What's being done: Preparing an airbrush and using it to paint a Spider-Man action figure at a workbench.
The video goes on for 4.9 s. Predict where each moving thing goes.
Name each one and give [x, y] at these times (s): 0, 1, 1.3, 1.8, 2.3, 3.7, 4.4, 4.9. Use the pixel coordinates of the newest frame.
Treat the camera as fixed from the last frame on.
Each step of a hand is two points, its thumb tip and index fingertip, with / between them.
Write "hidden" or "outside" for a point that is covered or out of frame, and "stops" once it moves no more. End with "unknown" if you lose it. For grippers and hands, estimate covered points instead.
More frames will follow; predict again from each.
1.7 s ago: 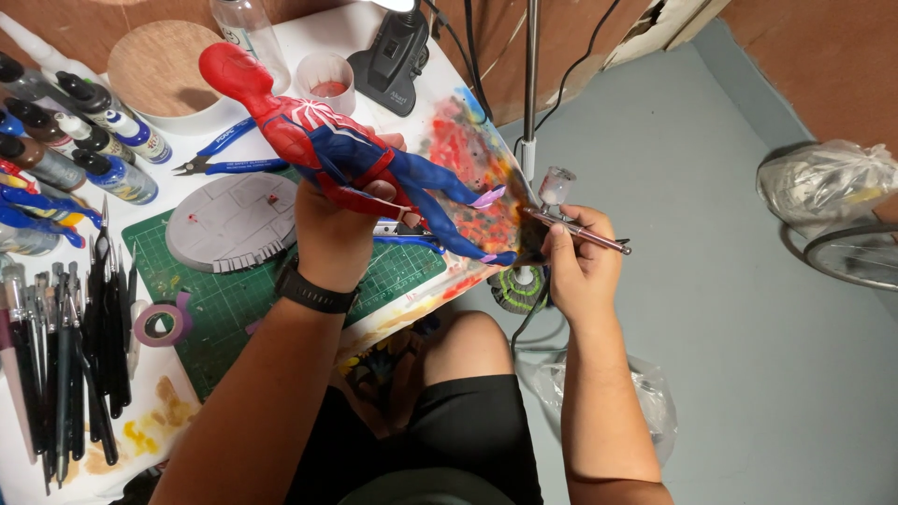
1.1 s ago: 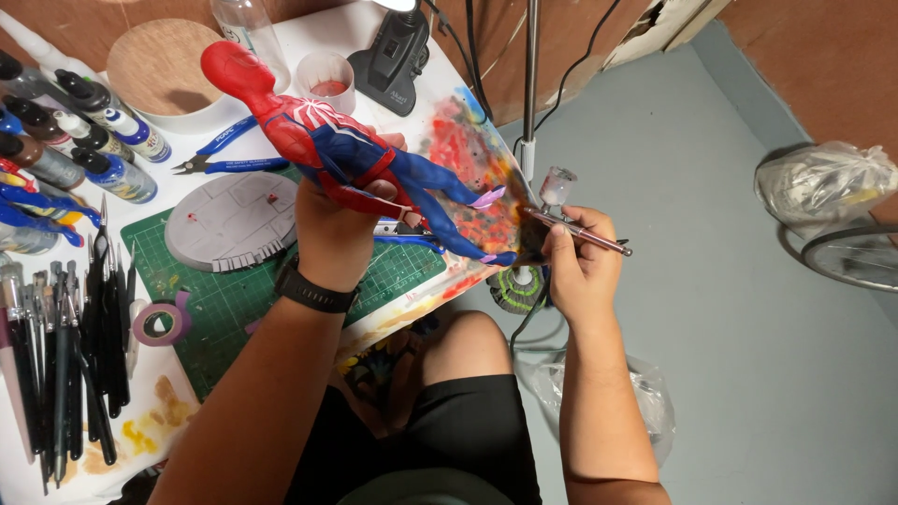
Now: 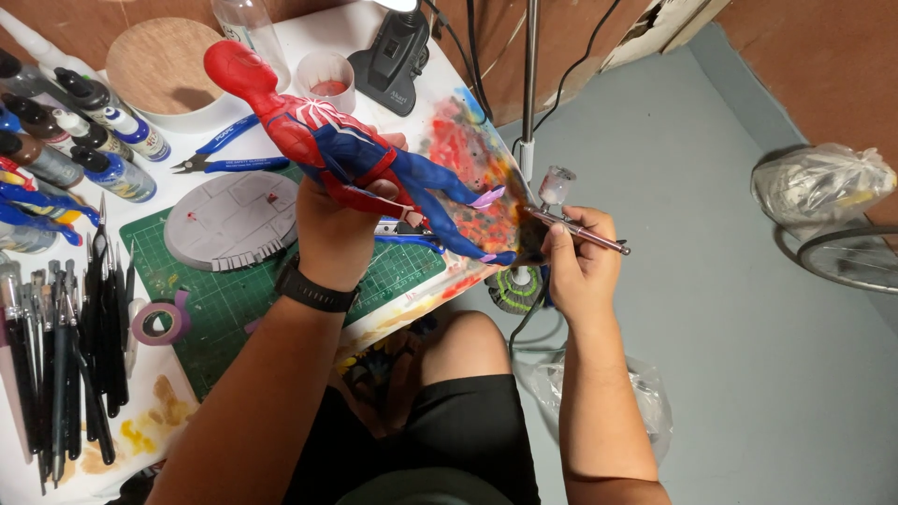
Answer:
airbrush with paint cup: [568, 227] [551, 231] stops
right hand: [561, 225]/[567, 212] [541, 229]/[542, 212] stops

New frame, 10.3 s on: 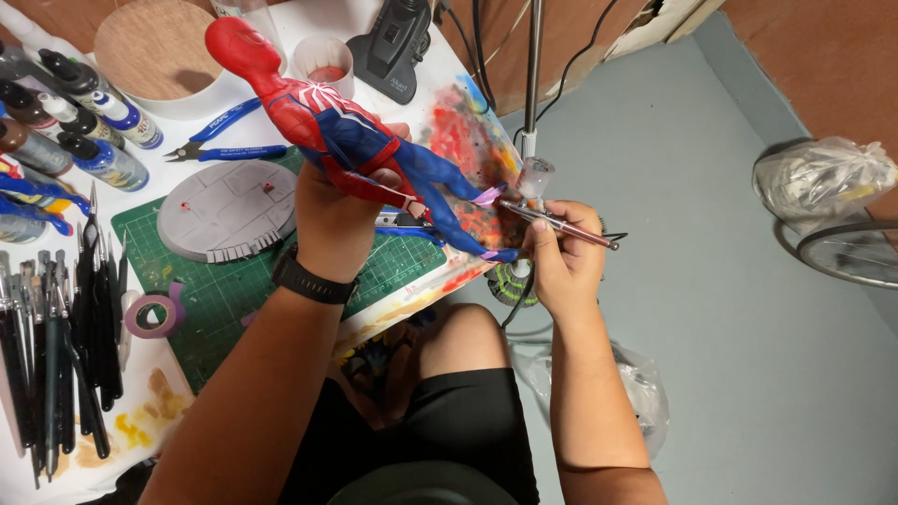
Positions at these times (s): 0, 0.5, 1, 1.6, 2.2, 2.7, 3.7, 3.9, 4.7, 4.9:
airbrush with paint cup: [554, 222] [544, 222] [543, 222] [543, 227] [537, 226] [538, 227] [530, 224] [535, 226] [542, 225] [555, 227]
left hand: [409, 175]/[377, 131] [409, 175]/[378, 133] [407, 180]/[379, 140] [398, 163]/[372, 128] stops
right hand: [541, 220]/[549, 205] [534, 224]/[540, 209] [532, 225]/[539, 208] [533, 227]/[537, 210] [529, 226]/[536, 211] [530, 226]/[537, 211] [523, 227]/[531, 212] [527, 226]/[534, 211] [532, 225]/[539, 206] [544, 226]/[548, 205]

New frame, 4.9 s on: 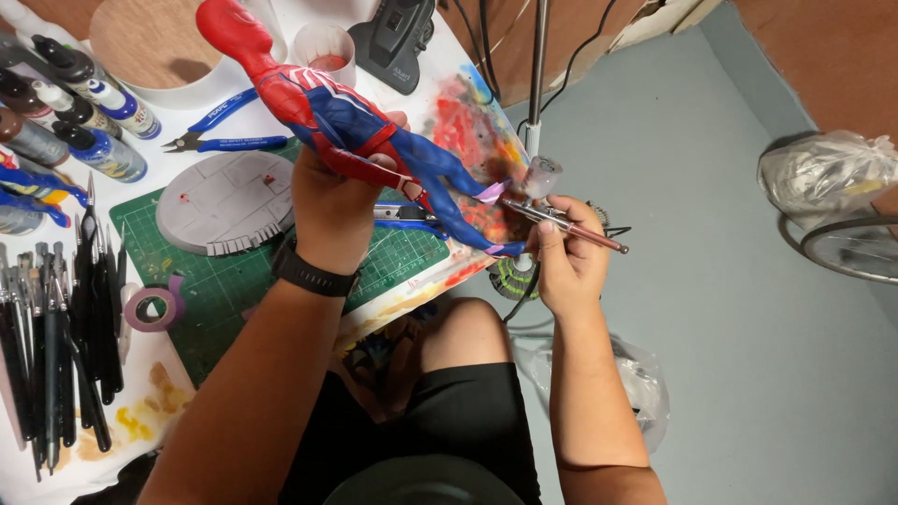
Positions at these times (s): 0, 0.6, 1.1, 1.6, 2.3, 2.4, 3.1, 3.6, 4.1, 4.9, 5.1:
large Spider-Man figure: [361, 129] [362, 130] [364, 130] [365, 131] [365, 131] [365, 131] [364, 131] [363, 131] [360, 129] [390, 180] [411, 216]
airbrush with paint cup: [560, 223] [552, 224] [540, 224] [547, 223] [548, 222] [545, 224] [544, 223] [557, 224] [571, 222] [592, 219] [599, 218]
left hand: [399, 153]/[374, 119] [399, 154]/[375, 122] [402, 155]/[375, 120] [399, 154]/[373, 119] [400, 153]/[378, 121] [400, 155]/[378, 121] [398, 154]/[376, 123] [397, 155]/[376, 121] [396, 159]/[370, 122] [427, 218]/[389, 131] [447, 269]/[400, 177]
right hand: [549, 221]/[553, 200] [542, 222]/[547, 204] [532, 223]/[539, 207] [539, 224]/[545, 207] [539, 224]/[547, 208] [538, 224]/[545, 209] [536, 224]/[543, 208] [546, 222]/[553, 209] [562, 221]/[566, 201] [581, 216]/[583, 198] [587, 216]/[589, 196]

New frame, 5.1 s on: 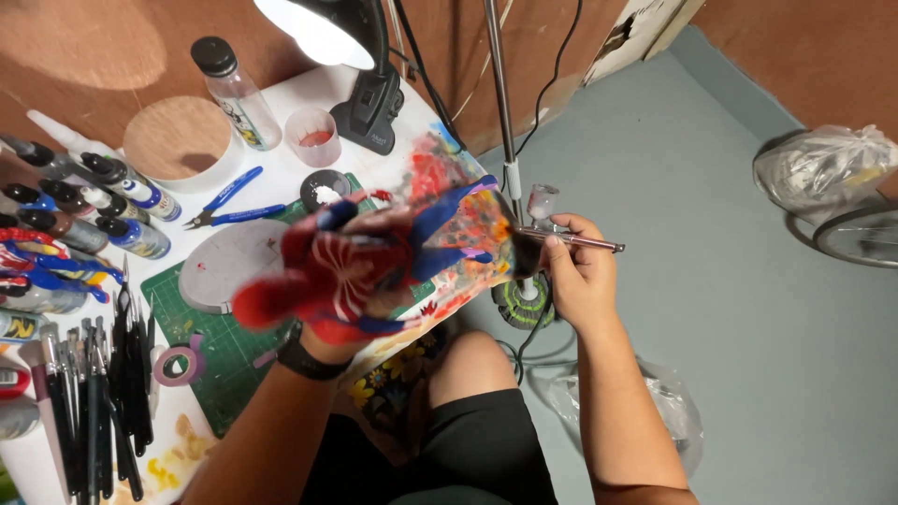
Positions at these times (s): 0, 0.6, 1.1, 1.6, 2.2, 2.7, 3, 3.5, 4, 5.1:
large Spider-Man figure: [386, 255] [423, 348] [258, 295] [275, 235] [279, 230] [276, 211] [306, 206] [329, 264] [436, 428] [518, 399]
airbrush with paint cup: [567, 237] [574, 253] [584, 258] [565, 257] [572, 263] [572, 265] [569, 270] [583, 267] [595, 278] [562, 360]
left hand: [423, 298]/[374, 223] [455, 378]/[435, 345] [254, 320]/[265, 257] [288, 241]/[307, 183] [366, 244]/[317, 179] [351, 261]/[323, 197] [347, 252]/[330, 187] [342, 247]/[345, 190] [433, 433]/[445, 433] [503, 461]/[505, 449]
right hand: [555, 237]/[554, 219] [562, 254]/[564, 235] [572, 258]/[574, 240] [555, 263]/[557, 240] [550, 257]/[550, 239] [546, 257]/[547, 240] [550, 261]/[548, 246] [572, 267]/[575, 247] [585, 280]/[589, 257] [530, 350]/[523, 351]

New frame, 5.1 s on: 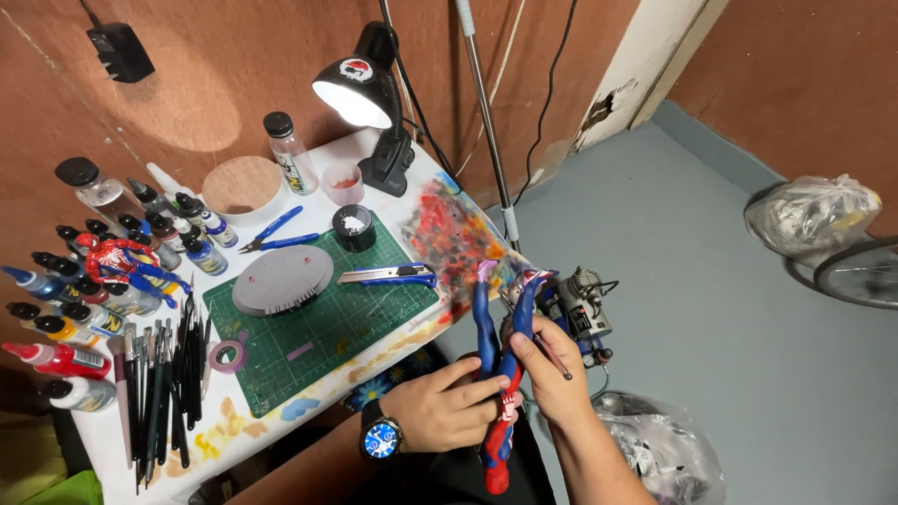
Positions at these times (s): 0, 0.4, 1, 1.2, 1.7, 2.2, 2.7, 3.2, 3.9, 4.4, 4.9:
large Spider-Man figure: [505, 376] [499, 380] [495, 386] [484, 383] [472, 401] [464, 396] [464, 389] stops
airbrush with paint cup: [542, 344] [540, 351] [540, 364] [552, 340] [591, 313] [571, 293] stops
left hand: [492, 424]/[495, 418] [465, 367]/[468, 342] [488, 345]/[483, 362] [475, 345]/[468, 363] [478, 357]/[468, 371] [476, 351]/[465, 365] [477, 340]/[463, 358] stops
right hand: [515, 336]/[509, 338] [514, 342]/[508, 343] [508, 355]/[505, 345] [534, 341]/[529, 331] [580, 311]/[585, 290] [566, 298]/[563, 278] [558, 288]/[555, 275] stops

